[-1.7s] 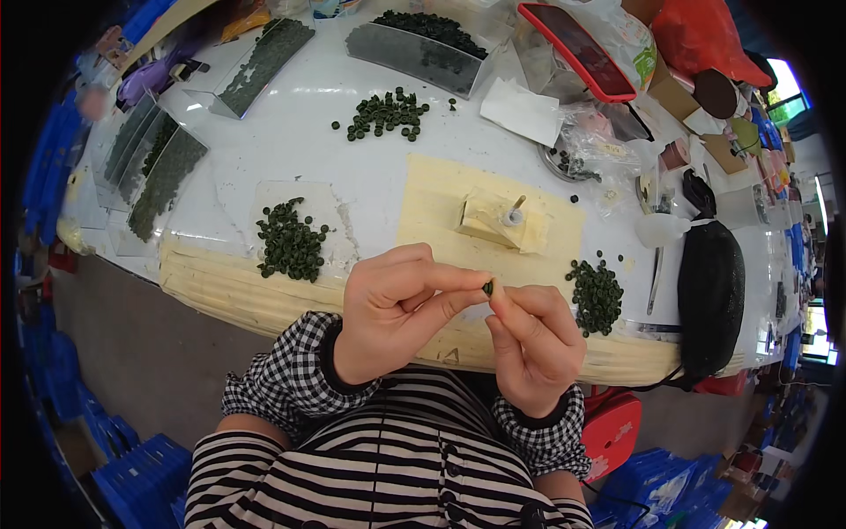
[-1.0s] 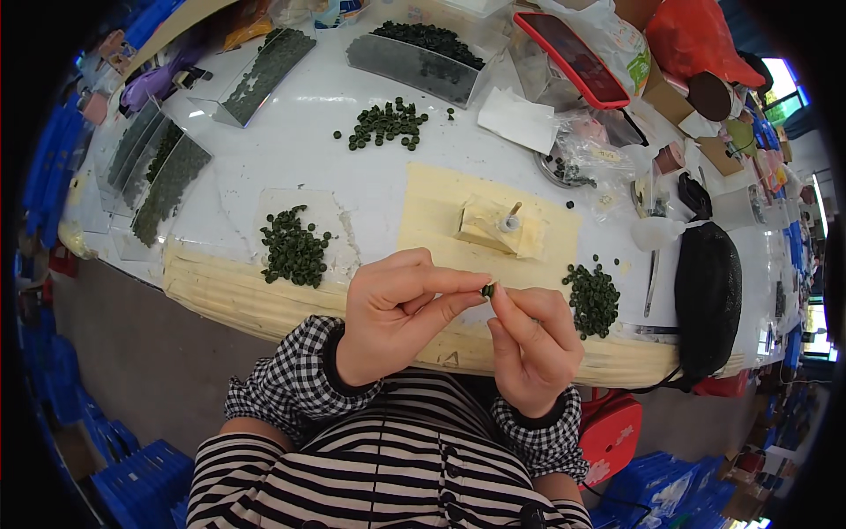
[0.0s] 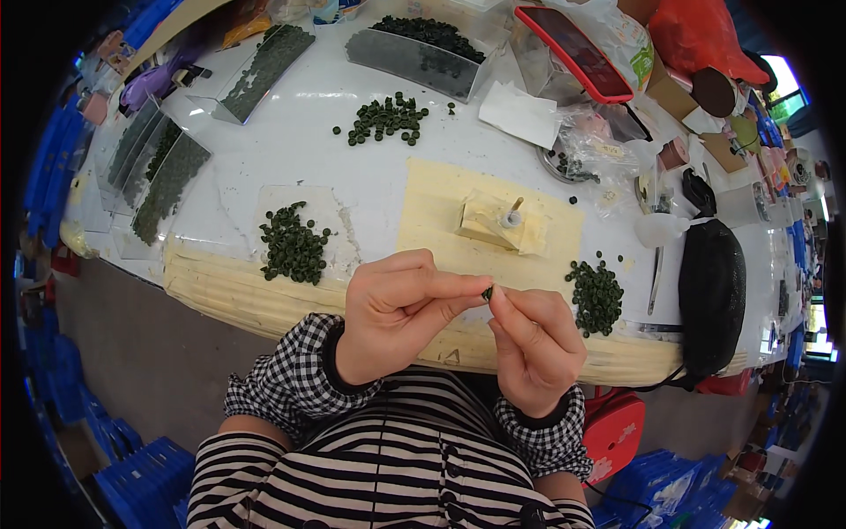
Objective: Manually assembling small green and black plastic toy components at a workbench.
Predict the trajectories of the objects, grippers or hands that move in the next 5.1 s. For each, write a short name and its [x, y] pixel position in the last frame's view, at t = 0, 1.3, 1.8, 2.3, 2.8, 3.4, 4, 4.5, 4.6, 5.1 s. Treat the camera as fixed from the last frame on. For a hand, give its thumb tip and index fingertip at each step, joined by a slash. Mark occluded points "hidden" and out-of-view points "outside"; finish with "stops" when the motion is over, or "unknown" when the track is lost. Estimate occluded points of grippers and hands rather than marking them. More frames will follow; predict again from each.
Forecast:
small dark green plastic disc: [488, 294] [490, 297] [490, 293] [490, 293] [488, 297] [490, 301] [451, 294] [453, 280] stops
small dark green plastic disc: hidden hidden hidden hidden hidden hidden hidden hidden [385, 241] [415, 258]
left hand: [469, 302]/[488, 276] [466, 303]/[488, 281] [471, 303]/[483, 277] [469, 303]/[484, 276] [472, 310]/[481, 283] [471, 314]/[483, 290] [443, 300]/[446, 288] [376, 231]/[394, 202] [375, 234]/[395, 204] [402, 243]/[447, 230]

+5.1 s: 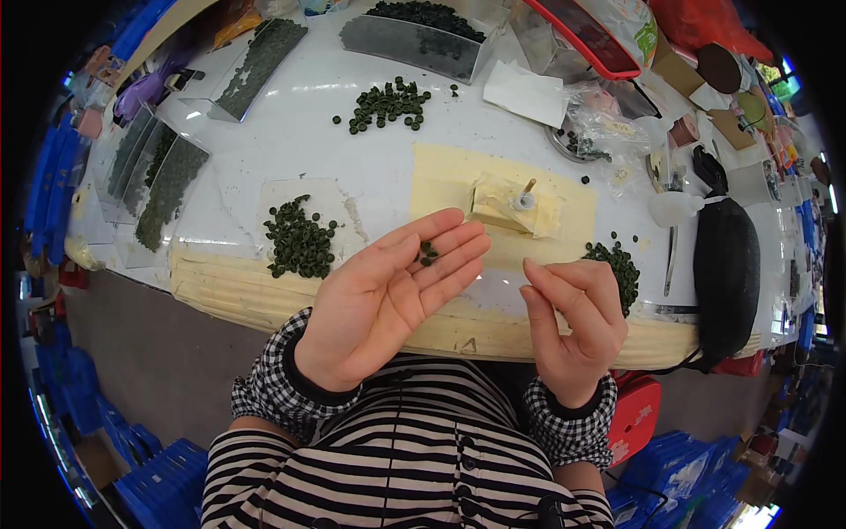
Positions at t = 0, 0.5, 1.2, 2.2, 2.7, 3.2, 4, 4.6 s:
small dark green plastic disc: [426, 246] [467, 267] [476, 268] [473, 264] [481, 238] [484, 249] [481, 246] [467, 233]
glue needle with wooden handle: [529, 188] [529, 188] [529, 188] [529, 188] [532, 185] [539, 231] [556, 193] [540, 201]
few dark green plastic discs: [428, 258] [464, 283] hidden hidden hidden hidden hidden hidden
left hand: [411, 232]/[457, 216] [455, 261]/[499, 246] [460, 271]/[479, 255] [462, 274]/[477, 260] [475, 247]/[485, 229] [479, 259]/[485, 235] [475, 258]/[483, 235] [455, 237]/[470, 227]
right hand: [525, 288]/[532, 263] [489, 285]/[490, 264] [509, 301]/[507, 273] [553, 292]/[560, 288] [543, 195]/[549, 179] [539, 224]/[548, 216] [564, 189]/[577, 189] [557, 293]/[561, 283]

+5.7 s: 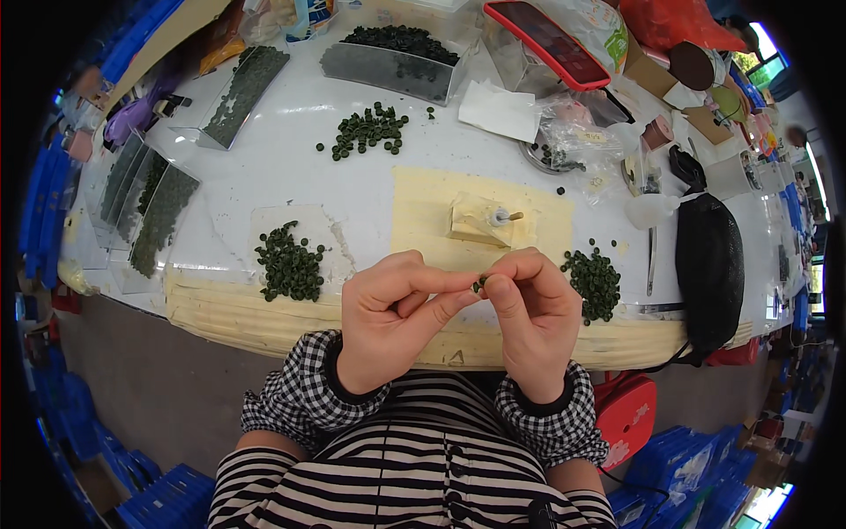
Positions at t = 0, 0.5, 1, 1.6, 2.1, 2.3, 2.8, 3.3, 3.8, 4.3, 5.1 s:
right hand: [486, 285]/[487, 277] [481, 292]/[483, 274] [474, 298]/[478, 277] [477, 312]/[480, 286] [479, 319]/[481, 289] [481, 316]/[483, 290] [483, 315]/[487, 287] [482, 318]/[483, 292] [483, 317]/[484, 288] [480, 315]/[483, 289] [488, 310]/[504, 278]

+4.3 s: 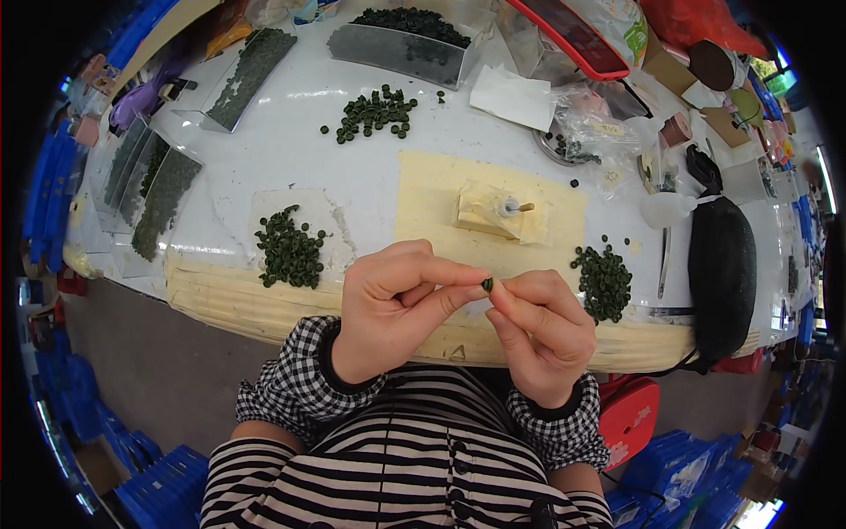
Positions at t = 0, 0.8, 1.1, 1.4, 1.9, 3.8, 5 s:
small dark green plastic disc: [486, 284] [498, 287] [505, 294] [495, 284] [486, 269] [484, 270] [482, 278]
small dark green plastic cap: [489, 284] [500, 287] [508, 294] [498, 284] [488, 269] [486, 270] [484, 278]
left hand: [470, 297]/[476, 275] [475, 297]/[488, 272] [479, 304]/[499, 278] [473, 300]/[483, 274] [468, 286]/[476, 258] stops
right hand: [485, 310]/[489, 283] [494, 305]/[512, 272] [498, 311]/[520, 270] [498, 308]/[514, 270] [489, 297]/[490, 263] [489, 299]/[487, 268] [484, 305]/[482, 276]

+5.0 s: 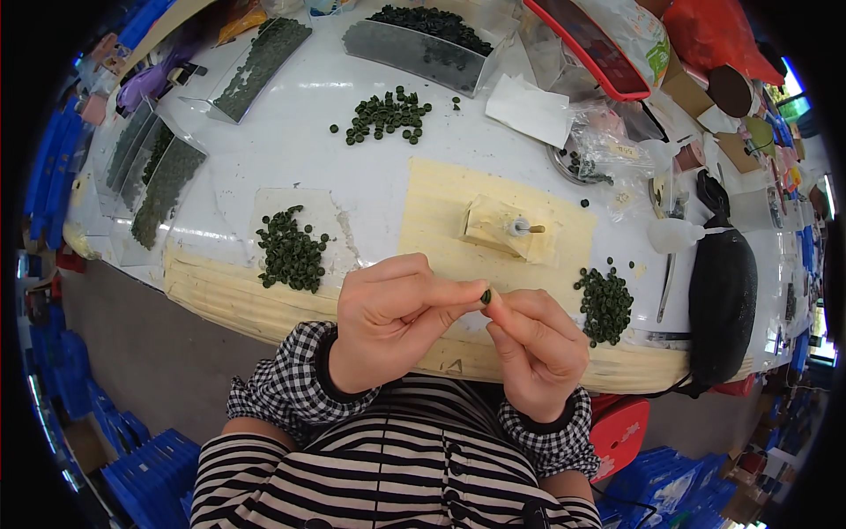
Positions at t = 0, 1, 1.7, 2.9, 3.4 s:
small dark green plastic disc: [485, 296] [443, 289] stops
small dark green plastic cap: [488, 296] [443, 289] stops
left hand: [462, 303]/[483, 281] [420, 301]/[431, 287] [331, 269]/[346, 268] [316, 416]/[308, 413] [393, 403]/[414, 399]
right hand: [485, 322]/[486, 295] [515, 308]/[522, 282] [489, 314]/[489, 291] [478, 325]/[475, 301] unknown

